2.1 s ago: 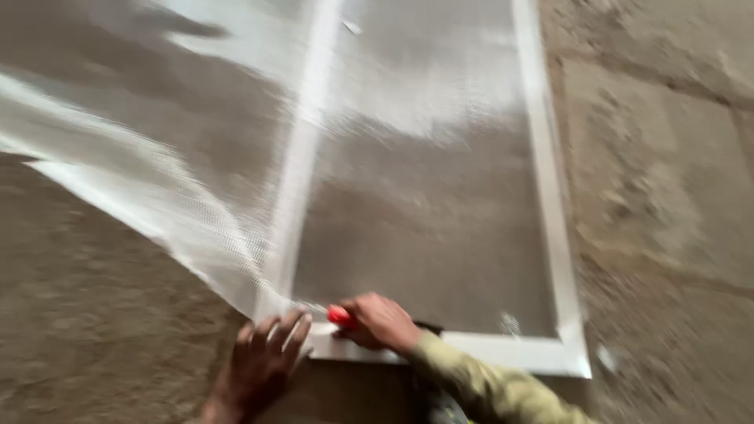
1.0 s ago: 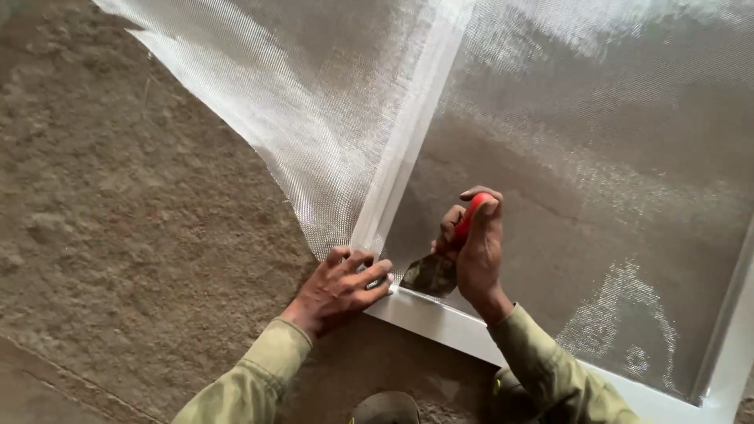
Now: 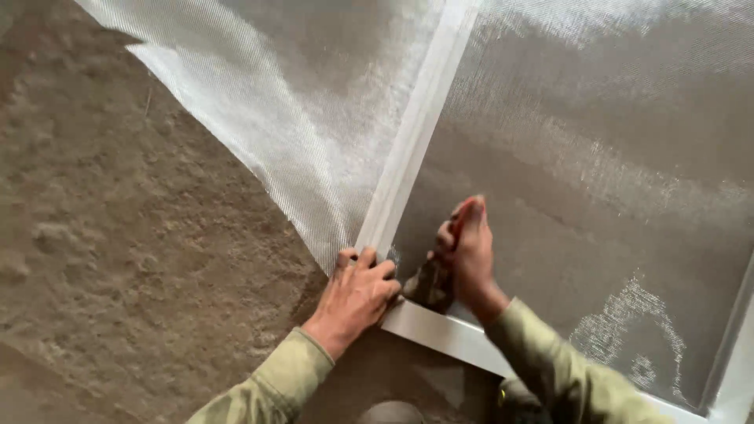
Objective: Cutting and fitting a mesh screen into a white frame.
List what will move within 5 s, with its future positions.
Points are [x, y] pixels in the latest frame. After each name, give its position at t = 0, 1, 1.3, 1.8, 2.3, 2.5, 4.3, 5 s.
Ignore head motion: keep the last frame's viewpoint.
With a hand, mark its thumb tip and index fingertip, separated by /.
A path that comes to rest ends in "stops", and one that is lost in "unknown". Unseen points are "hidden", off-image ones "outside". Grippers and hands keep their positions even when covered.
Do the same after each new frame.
red-handled putty knife: [445, 259] [490, 253] [493, 252] [433, 252] [434, 274] [584, 260] hidden outside
left hand: [392, 289]/[390, 290] [391, 303]/[404, 286] [375, 318]/[387, 300] [360, 302]/[373, 294] [377, 299]/[379, 285] [411, 343]/[420, 290] [440, 299]/[441, 293] [537, 417]/[532, 354]
right hand: [480, 200]/[456, 220] [551, 208]/[513, 213] [553, 205]/[516, 210] [478, 211]/[446, 214] [477, 275]/[447, 260] [691, 243]/[627, 236] [571, 379]/[575, 374] outside

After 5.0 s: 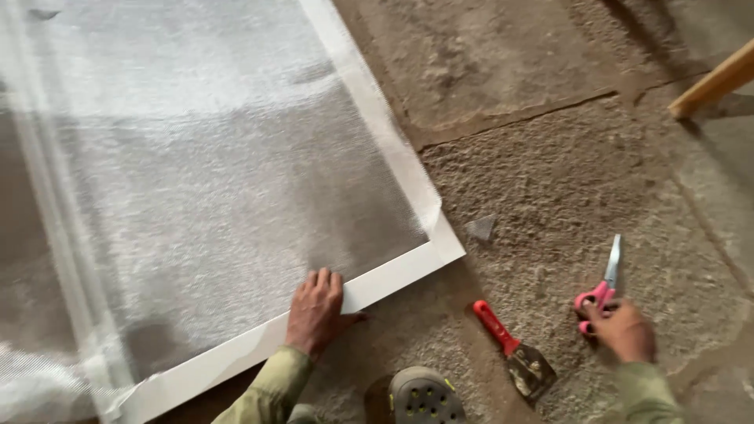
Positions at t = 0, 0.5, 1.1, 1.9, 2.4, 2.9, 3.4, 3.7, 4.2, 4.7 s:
red-handled putty knife: [515, 351] [515, 351] [515, 351] [515, 351] [515, 351] [483, 327] [468, 175] [368, 152] [360, 169] [382, 151]
pink-handled scissors: [603, 289] [497, 288] [353, 287] [296, 362] [328, 327] stops
left hand: [367, 322]/[337, 286] [366, 315]/[339, 294] [297, 313]/[277, 302] [94, 362]/[81, 395] [269, 292]/[255, 266] [374, 267]/[364, 230] [394, 226]/[390, 204] [370, 239]/[353, 216] [365, 229]/[335, 216] [363, 236]/[328, 220]

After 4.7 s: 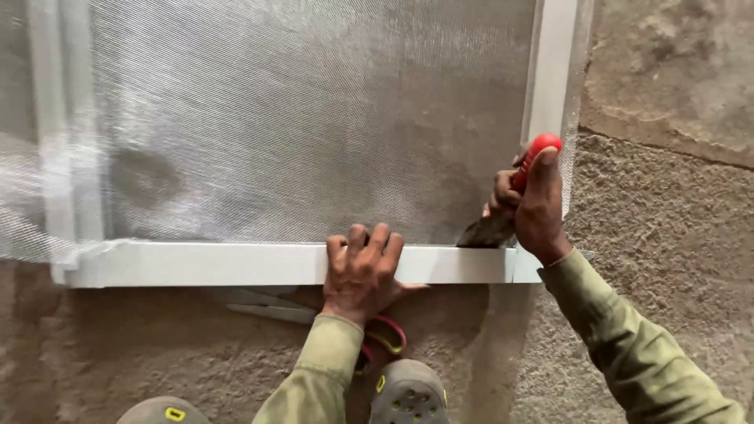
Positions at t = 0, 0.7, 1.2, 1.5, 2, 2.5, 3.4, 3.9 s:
red-handled putty knife: [509, 198] [508, 387] [498, 417] outside outside stops
pink-handled scissors: [324, 323] [324, 323] [324, 323] [324, 323] [324, 323] [346, 352] [224, 355] [199, 341]
mesh screen sheet: [259, 124] [259, 124] [259, 124] [259, 124] [259, 124] [259, 124] [139, 66] [136, 72]
left hand: [424, 286]/[391, 248] [414, 316]/[396, 269] [363, 324]/[350, 283] [325, 330]/[303, 280] [263, 333]/[230, 281] [233, 333]/[185, 284] [99, 288]/[77, 264] [97, 287]/[79, 264]
right hand: [551, 155]/[514, 163] [481, 332]/[503, 340] [359, 346]/[397, 287] [359, 353]/[395, 293] [374, 361]/[397, 308] [372, 394]/[378, 359] [217, 399]/[229, 410] [185, 380]/[200, 395]

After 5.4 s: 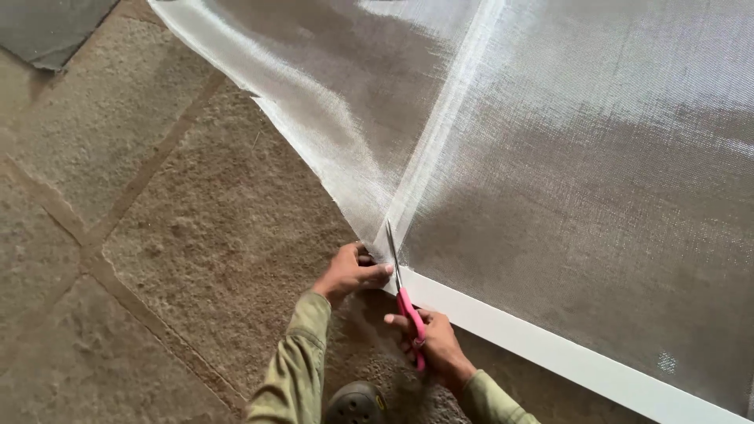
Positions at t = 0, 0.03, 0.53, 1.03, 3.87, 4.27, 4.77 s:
red-handled putty knife: outside outside outside outside outside outside [443, 205]
pink-handled scissors: [403, 297] [404, 297] [497, 350] [426, 364] hidden hidden hidden
mesh screen sheet: [448, 135] [449, 134] [447, 114] [451, 126] [445, 124] [449, 130] [458, 143]
left hand: [387, 264]/[384, 249] [387, 264]/[383, 249] [386, 232]/[352, 263] [410, 259]/[403, 267] [428, 244]/[413, 221] [433, 247]/[416, 229] [435, 248]/[417, 234]
right hand: [391, 314]/[399, 326] [390, 318]/[399, 326] [508, 372]/[525, 406] [412, 383]/[418, 397] unknown

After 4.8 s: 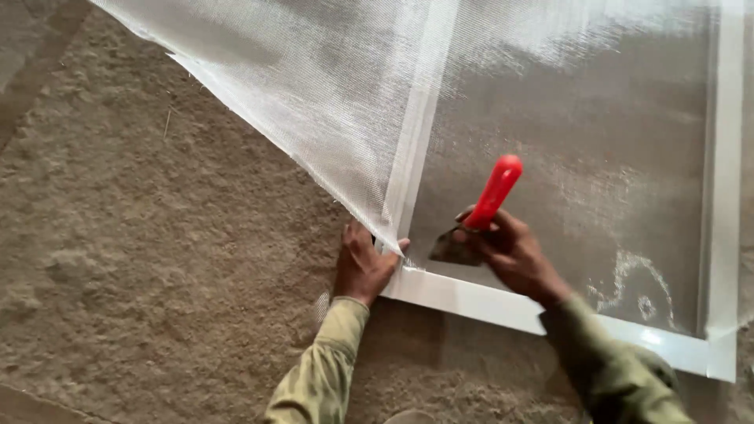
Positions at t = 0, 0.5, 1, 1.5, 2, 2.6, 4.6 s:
red-handled putty knife: [478, 216] [426, 184] [423, 175] [432, 174] [534, 166] outside hidden
mesh screen sheet: [418, 124] [409, 133] [415, 140] [417, 118] [430, 66] stops
left hand: [405, 243]/[381, 229] [406, 231]/[378, 213] [399, 239]/[392, 224] [398, 252]/[391, 222] [439, 299]/[409, 255] [444, 329]/[435, 275] [424, 281]/[417, 276]
right hand: [466, 243]/[462, 223] [439, 244]/[439, 231] [423, 238]/[425, 232] [428, 237]/[427, 236] [489, 214]/[486, 211] outside/[744, 200] [613, 356]/[609, 341]

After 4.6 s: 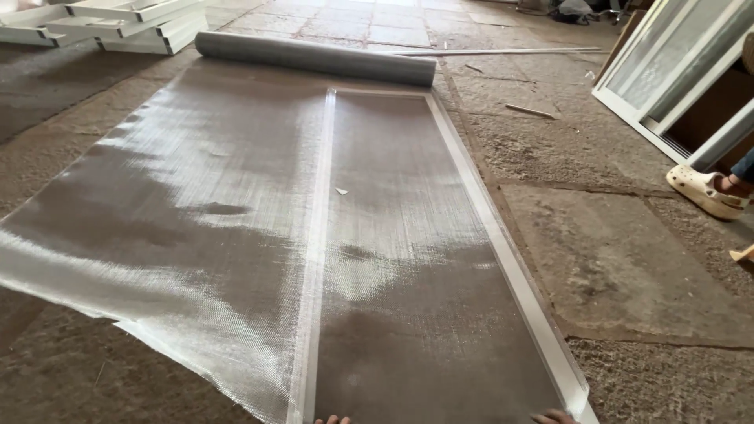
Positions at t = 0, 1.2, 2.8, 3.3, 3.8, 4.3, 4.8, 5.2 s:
pink-handled scissors: hidden outside outside outside [553, 404] [477, 374] [442, 359] [449, 325]
left hand: [360, 410]/[352, 408] outside/[356, 391] outside/[362, 390] outside/[396, 397] outside/[417, 406] outside outside [337, 423]/[328, 391]
right hand: [532, 416]/[523, 404] [507, 415]/[514, 366] outside unknown

